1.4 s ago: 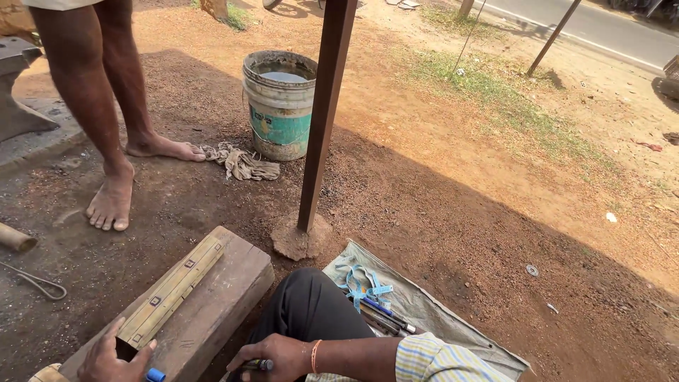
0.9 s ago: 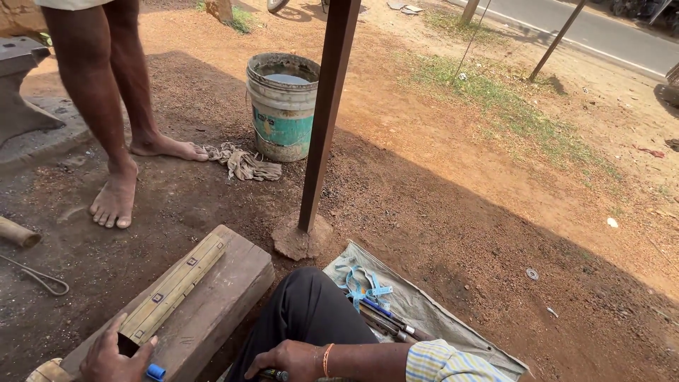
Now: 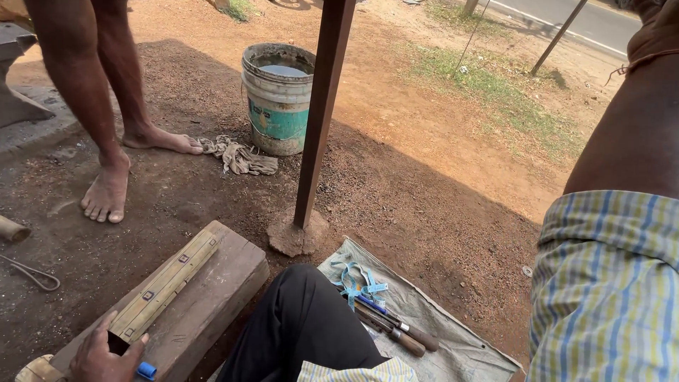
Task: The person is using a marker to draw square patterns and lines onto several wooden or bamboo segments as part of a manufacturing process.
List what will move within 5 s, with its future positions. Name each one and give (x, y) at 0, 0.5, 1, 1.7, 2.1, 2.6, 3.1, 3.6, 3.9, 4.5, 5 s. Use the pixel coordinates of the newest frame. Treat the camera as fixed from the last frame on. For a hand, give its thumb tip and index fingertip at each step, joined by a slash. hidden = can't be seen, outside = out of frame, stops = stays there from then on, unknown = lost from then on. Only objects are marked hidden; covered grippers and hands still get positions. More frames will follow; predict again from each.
black marker with blue tip: hidden hidden hidden hidden (280, 237) (187, 316) (181, 335) (178, 333) (183, 316) (180, 316) (177, 319)
bamboo tube marked with squares: (165, 285) (170, 287) (171, 285) (171, 281) (181, 266) (167, 259) (176, 289) (165, 289) (167, 259) stops
left hand: (145, 342)/(112, 315) (147, 343)/(115, 317) (153, 340)/(118, 315) (156, 333)/(119, 307) (170, 320)/(129, 298) (166, 321)/(126, 303) (160, 350)/(129, 341) (158, 348)/(119, 331) (160, 323)/(120, 303) (163, 320)/(120, 302) (165, 318)/(119, 301)

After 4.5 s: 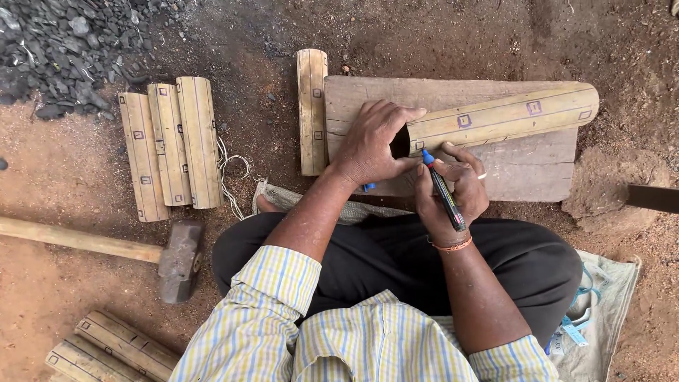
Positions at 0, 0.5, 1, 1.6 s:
black marker with blue tip: (443, 191) (440, 190) (453, 195) (505, 215)
bamboo tube marked with squares: (501, 118) (502, 116) (503, 128) (493, 146)
left hand: (422, 162)/(422, 112) (426, 164)/(423, 110) (429, 168)/(428, 119) (422, 167)/(431, 123)
right hand: (421, 162)/(438, 167) (417, 162)/(436, 169) (432, 172)/(450, 169) (476, 190)/(493, 185)

